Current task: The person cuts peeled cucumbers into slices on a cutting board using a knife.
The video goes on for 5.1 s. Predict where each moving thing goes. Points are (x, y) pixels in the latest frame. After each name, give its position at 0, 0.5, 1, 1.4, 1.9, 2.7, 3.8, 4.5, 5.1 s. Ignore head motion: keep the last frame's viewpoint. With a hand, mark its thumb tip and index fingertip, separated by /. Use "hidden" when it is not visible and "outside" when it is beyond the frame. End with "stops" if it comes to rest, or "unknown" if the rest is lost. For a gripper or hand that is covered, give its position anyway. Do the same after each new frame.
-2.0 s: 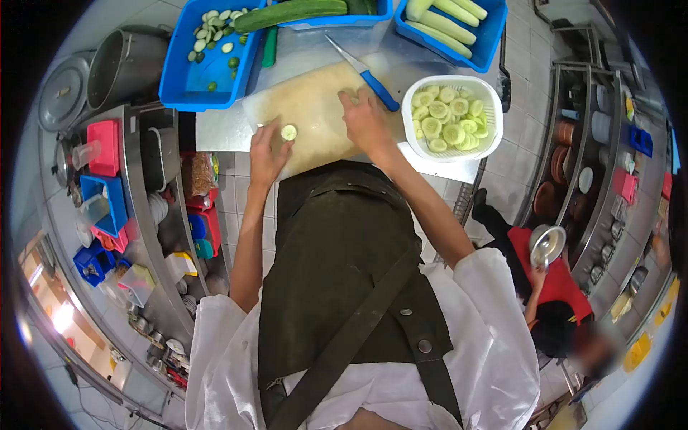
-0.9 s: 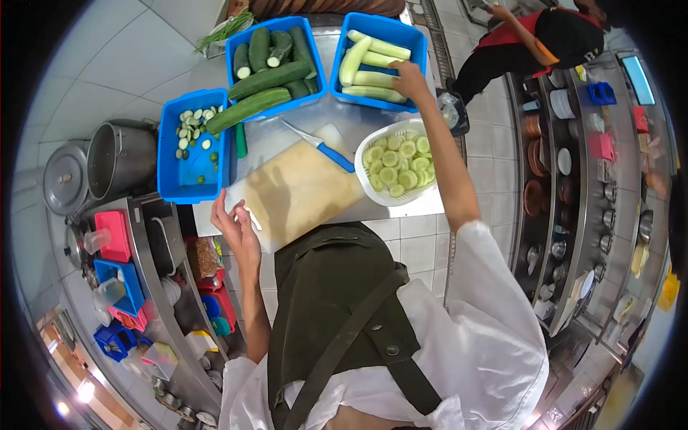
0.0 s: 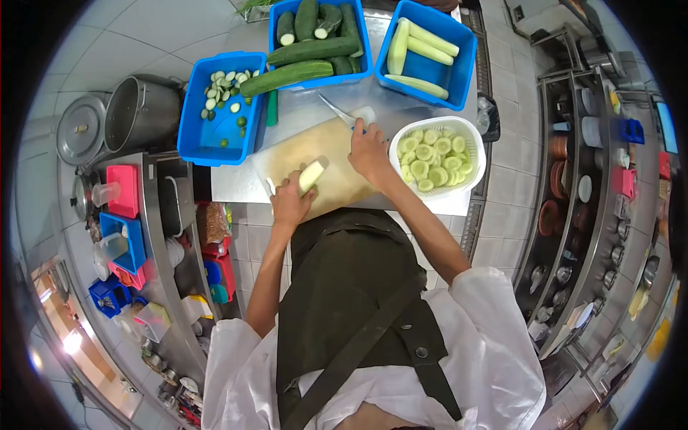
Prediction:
blue-handled knife: (354, 124) (349, 164) (341, 183) (358, 203) (341, 188) (344, 189) (342, 153) (353, 156) (535, 145)
pair of cucumber end slices: hidden hidden hidden (337, 167) (337, 167) (337, 167) (333, 163) (336, 167) (537, 129)
left hand: (313, 192)/(301, 173) (322, 185)/(319, 170) (323, 184)/(322, 169) (322, 184)/(321, 169) (321, 185)/(322, 169) (318, 187)/(320, 171) (322, 187)/(318, 164) (333, 178)/(329, 158) (524, 147)/(537, 120)
right hand: (348, 143)/(352, 122) (348, 179)/(356, 163) (340, 199)/(345, 192) (360, 218)/(365, 210) (342, 204)/(347, 195) (344, 204)/(349, 198) (334, 165)/(339, 140) (335, 163)/(347, 156) (529, 131)/(538, 142)

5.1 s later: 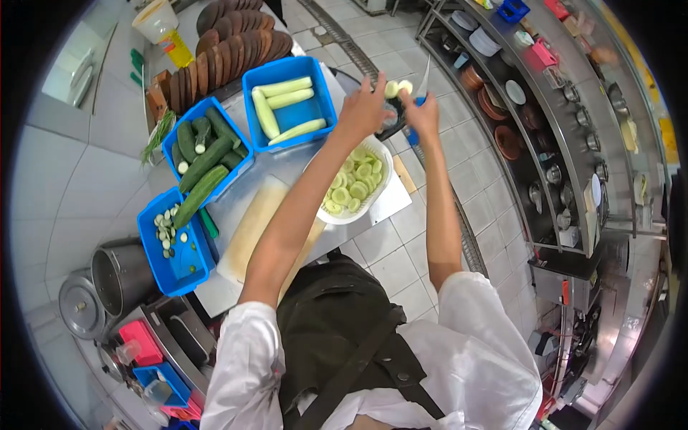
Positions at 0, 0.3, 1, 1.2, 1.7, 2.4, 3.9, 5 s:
blue-handled knife: (419, 99) (435, 150) (286, 243) (285, 248) (287, 247) (295, 251) (318, 260) (284, 255)
left hand: (394, 113)/(388, 82) (287, 199)/(281, 187) (267, 260)/(257, 249) (268, 257)/(260, 246) (273, 254)/(265, 245) (273, 253)/(267, 247) (270, 258)/(263, 249) (271, 259)/(264, 250)
right hand: (401, 94)/(419, 94) (419, 136)/(429, 134) (289, 247)/(289, 241) (290, 253)/(289, 246) (297, 258)/(292, 249) (301, 259)/(297, 250) (324, 267)/(326, 261) (295, 264)/(292, 255)

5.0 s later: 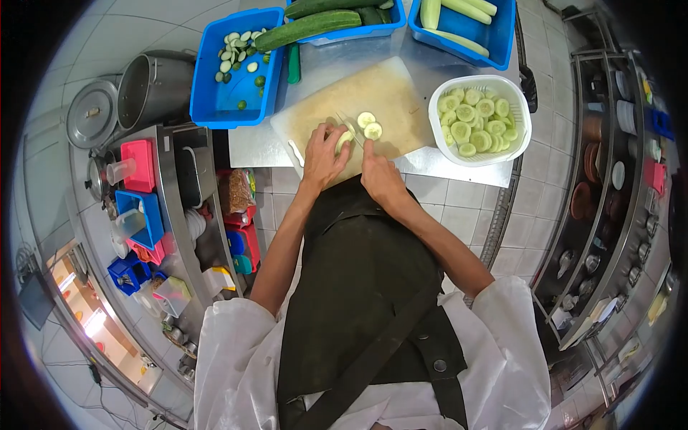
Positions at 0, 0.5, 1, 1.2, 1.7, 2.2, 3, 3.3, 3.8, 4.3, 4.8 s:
blue-handled knife: (363, 147) (388, 173) (365, 154) (362, 152) (388, 179) (361, 154) (367, 162) (361, 159) (351, 149) (351, 151) (374, 172)
left hand: (346, 143)/(345, 128) (343, 143)/(342, 129) (343, 144)/(342, 131) (343, 144)/(343, 131) (341, 147)/(340, 132) (341, 148)/(339, 132) (341, 149)/(335, 136) (340, 150)/(335, 137) (334, 150)/(334, 134) (334, 150)/(332, 137) (333, 153)/(329, 139)
right hand: (369, 164)/(371, 153) (392, 184)/(396, 178) (372, 169)/(372, 157) (367, 165)/(368, 154) (391, 189)/(396, 181) (365, 164)/(369, 160) (365, 167)/(372, 165) (364, 170)/(367, 164) (358, 163)/(358, 156) (357, 166)/(357, 157) (374, 178)/(381, 171)

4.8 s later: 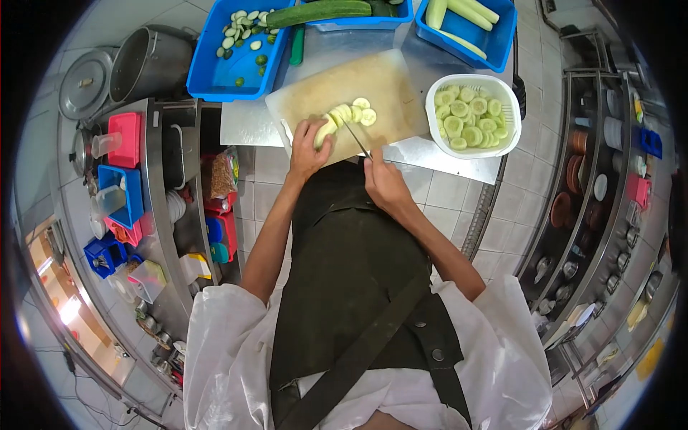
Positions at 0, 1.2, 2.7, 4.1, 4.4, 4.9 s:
blue-handled knife: (368, 156) (340, 132) (340, 137) (342, 145) (341, 145) (333, 136)
left hand: (327, 135)/(325, 121) (328, 135)/(327, 121) (324, 138)/(321, 127) (322, 142)/(318, 130) stops
right hand: (367, 162)/(374, 156) (342, 144)/(344, 136) (345, 151)/(346, 142) (349, 156)/(350, 148) (348, 158)/(348, 149) (342, 153)/(343, 142)

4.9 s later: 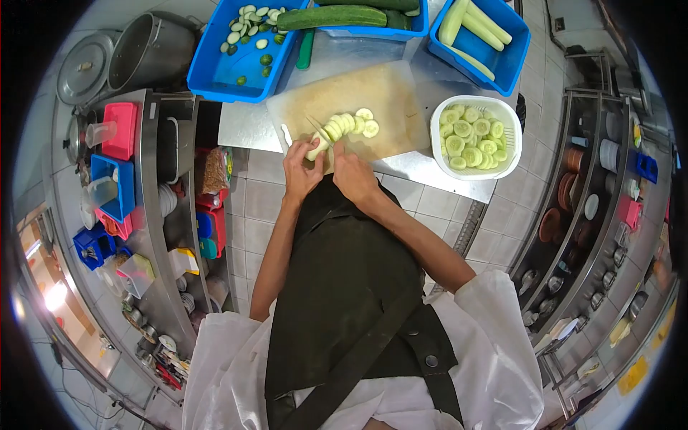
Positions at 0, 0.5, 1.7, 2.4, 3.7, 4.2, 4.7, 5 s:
blue-handled knife: (334, 146) (351, 168) (345, 159) (347, 155) (345, 160) (335, 148) (350, 166) (342, 161)
right hand: (343, 164)/(344, 153) (354, 176)/(357, 167) (341, 167)/(348, 163) (347, 170)/(351, 156) (342, 168)/(347, 166) (336, 161)/(339, 154) (346, 174)/(354, 172) (338, 169)/(344, 166)

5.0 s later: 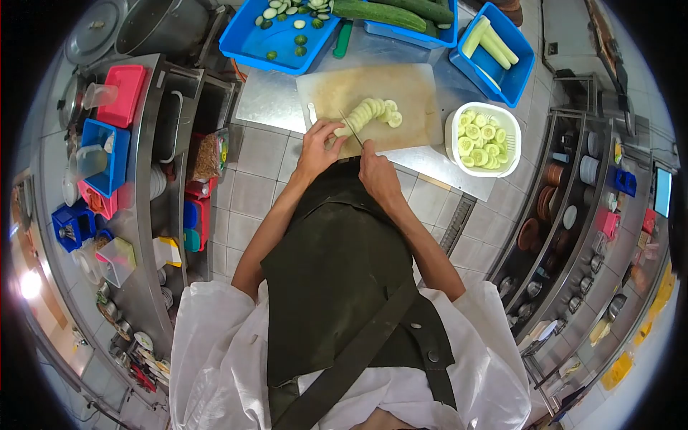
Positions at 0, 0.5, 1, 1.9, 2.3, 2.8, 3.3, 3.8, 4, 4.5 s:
blue-handled knife: (363, 148) (355, 145) (366, 155) (354, 149) (404, 161) (412, 92) stops
small bunch of cucumber slices: (384, 107) (384, 107) (384, 107) (384, 107) (384, 107) (387, 111) (387, 109) (514, 120) (555, 144) (551, 178)
left hand: (343, 138)/(344, 124) (341, 140)/(341, 134) (338, 138)/(340, 127) (339, 139)/(339, 134) (337, 136)/(334, 121) (330, 128)/(335, 113) (334, 122)/(338, 115) (326, 103)/(324, 96) (317, 96)/(311, 92) (544, 187)/(551, 185)
right hand: (362, 155)/(368, 153) (358, 156)/(361, 149) (364, 159)/(371, 159) (352, 155)/(354, 145) (402, 165)/(409, 165) (387, 124)/(394, 103) (383, 115)/(390, 94) (509, 118)/(506, 101) (561, 139)/(551, 126) (552, 172)/(549, 165)

